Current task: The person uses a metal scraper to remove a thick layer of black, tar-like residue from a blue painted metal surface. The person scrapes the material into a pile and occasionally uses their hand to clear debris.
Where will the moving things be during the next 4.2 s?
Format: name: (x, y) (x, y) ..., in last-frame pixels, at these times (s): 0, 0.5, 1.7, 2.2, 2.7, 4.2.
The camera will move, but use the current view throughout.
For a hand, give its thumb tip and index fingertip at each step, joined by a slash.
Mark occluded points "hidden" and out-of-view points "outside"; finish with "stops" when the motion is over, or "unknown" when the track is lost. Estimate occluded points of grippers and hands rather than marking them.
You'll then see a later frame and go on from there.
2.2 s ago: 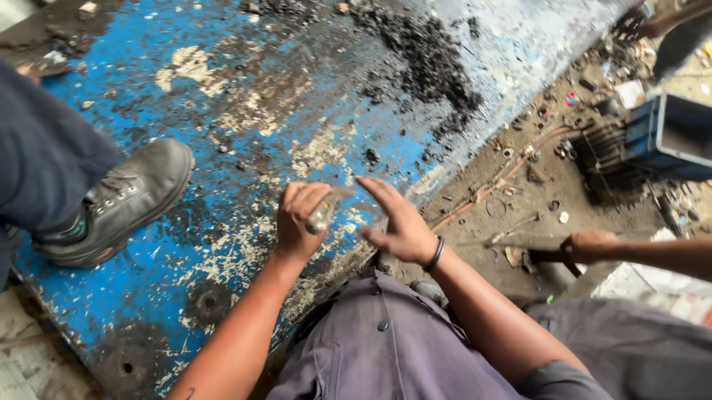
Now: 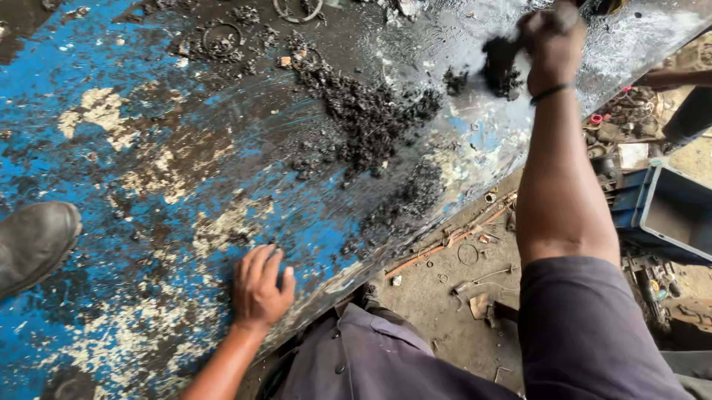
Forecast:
metal scraper: (536, 33) (328, 269) (358, 219) (352, 248) (467, 144) (378, 82)
pile of black tar-like residue: (367, 117) (367, 117) (367, 117) (367, 117) (367, 117) (347, 107)
left hand: (289, 268)/(280, 253) (286, 266)/(278, 251) (267, 269)/(270, 260) (275, 267)/(276, 257) (282, 262)/(284, 251) (198, 251)/(198, 249)
right hand: (529, 21)/(517, 26) (323, 300)/(312, 288) (351, 240)/(343, 237) (367, 259)/(345, 253) (465, 139)/(461, 140) (376, 68)/(385, 70)

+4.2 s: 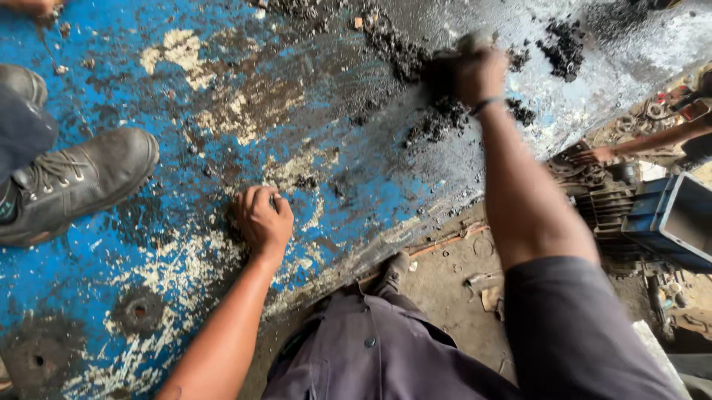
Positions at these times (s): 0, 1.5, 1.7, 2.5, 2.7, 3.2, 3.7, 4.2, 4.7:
metal scraper: (456, 62) (505, 59) (380, 144) (344, 170) (321, 230) (368, 182) (558, 34) (625, 79) (612, 82)
pile of black tar-like residue: (428, 80) (484, 55) (496, 67) stops
left hand: (274, 196)/(273, 195) (279, 196)/(278, 195) (270, 200)/(271, 197) (252, 206)/(257, 197) (253, 206)/(255, 196) (253, 204)/(256, 195) (259, 199)/(261, 191) (259, 198)/(261, 193) (263, 192)/(264, 183)
right hand: (458, 48)/(465, 51) (510, 28)/(512, 36) (387, 142)/(378, 133) (354, 179)/(344, 173) (330, 249)/(315, 234) (381, 194)/(368, 188) (561, 18)/(570, 12) (629, 60)/(625, 66) (606, 74)/(598, 74)

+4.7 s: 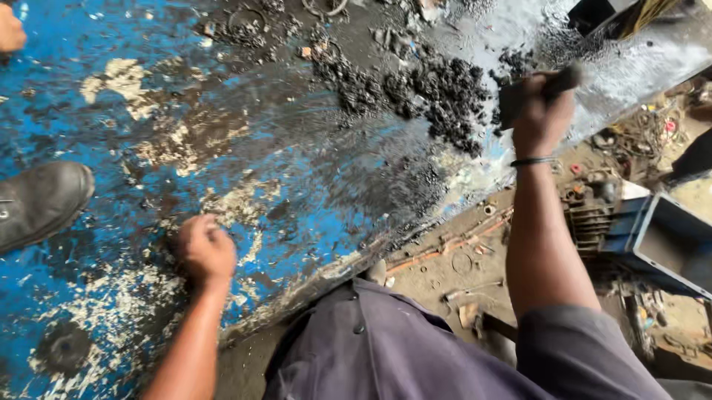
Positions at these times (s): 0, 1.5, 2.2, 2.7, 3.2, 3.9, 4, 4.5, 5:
metal scraper: (531, 96) (478, 31) (496, 39) (296, 128) (312, 96) (343, 21) (233, 137) (379, 24) (404, 32)
pile of black tar-like residue: (443, 96) (453, 96) (466, 92) (474, 80) stops
left hand: (217, 227)/(217, 218) (273, 212)/(262, 197) (274, 213)/(263, 198) (276, 213)/(263, 196) (277, 213)/(264, 196) (277, 211)/(263, 195) (276, 211)/(262, 194) (272, 215)/(257, 199) (271, 209)/(256, 194)
right hand: (524, 89)/(518, 90) (490, 3)/(473, 19) (489, 23)/(491, 24) (298, 149)/(289, 137) (325, 103)/(315, 97) (340, 29)/(338, 33) (245, 144)/(232, 135) (378, 30)/(383, 44) (398, 17)/(400, 23)

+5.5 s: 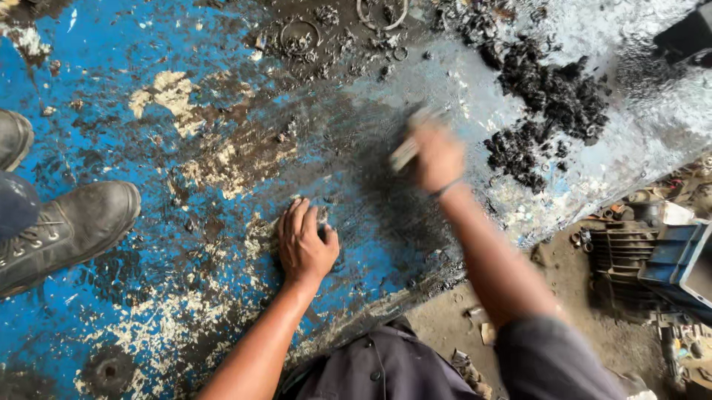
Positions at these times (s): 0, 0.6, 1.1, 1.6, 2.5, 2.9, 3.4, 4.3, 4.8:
metal scraper: (414, 136) (421, 166) (394, 221) (505, 179) (467, 283) (517, 196) (504, 232) (656, 139) (608, 173)
pile of black tar-like residue: (550, 107) (550, 107) (550, 107) (550, 107) (550, 107) (550, 107) (550, 107) (553, 131) (554, 128)
right hand: (420, 145)/(416, 124) (426, 182)/(418, 160) (401, 227)/(395, 216) (499, 175)/(487, 166) (468, 295)/(463, 279) (506, 194)/(511, 191) (501, 241)/(497, 230) (654, 129)/(656, 123) (604, 166)/(607, 164)

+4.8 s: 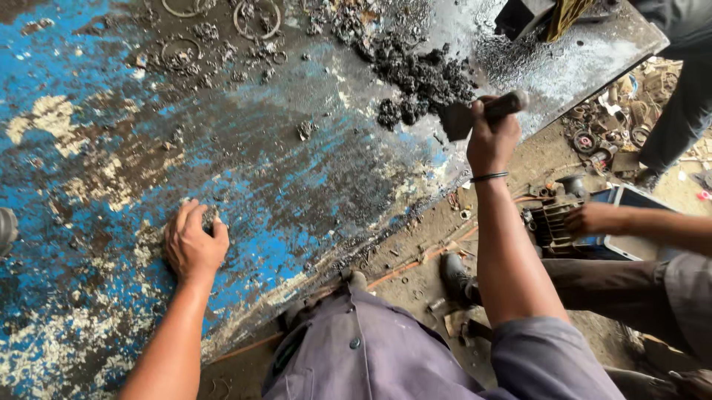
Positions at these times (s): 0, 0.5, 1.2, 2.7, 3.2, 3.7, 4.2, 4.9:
metal scraper: (476, 114) (394, 125) (392, 30) (488, 148) (460, 189) (443, 184) (455, 215) (535, 187)
pile of black tar-like residue: (423, 80) (411, 76) (388, 62) (428, 103) stops
left hand: (214, 219)/(204, 208) (208, 223)/(196, 212) (202, 230)/(188, 218) (208, 224)/(199, 211) (210, 221)/(203, 213) (220, 220)/(213, 211) (217, 215)/(210, 209) (439, 183)/(441, 164)
right hand: (471, 108)/(475, 106) (380, 121)/(380, 117) (376, 31)/(378, 35) (527, 155)/(503, 146) (481, 197)/(462, 179) (433, 212)/(452, 184) (447, 237)/(466, 217) (527, 203)/(539, 196)

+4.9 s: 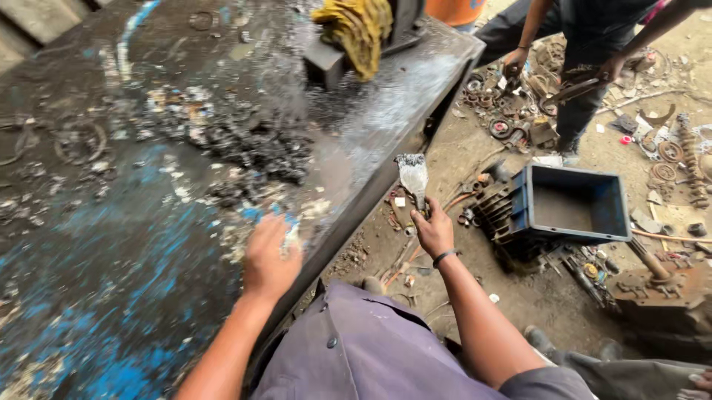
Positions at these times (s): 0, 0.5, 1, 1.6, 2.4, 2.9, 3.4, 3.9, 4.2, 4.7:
metal scraper: (417, 191) (461, 80) (481, 50) (489, 43) (455, 63) (396, 169) (242, 303) (118, 382) outside (5, 286)
left hand: (290, 241)/(284, 223) (388, 169)/(395, 146) (398, 175)/(402, 152) (404, 160)/(407, 139) (408, 160)/(407, 138) (385, 183)/(381, 158) (243, 301)/(228, 285) outside/(116, 391) outside outside
right hand: (414, 210)/(426, 197) (460, 102)/(473, 82) (471, 59)/(473, 59) (488, 52)/(489, 54) (455, 73)/(451, 70) (403, 178)/(393, 175) (253, 317)/(205, 312) outside (221, 313)/(201, 293) (399, 242)/(401, 234)

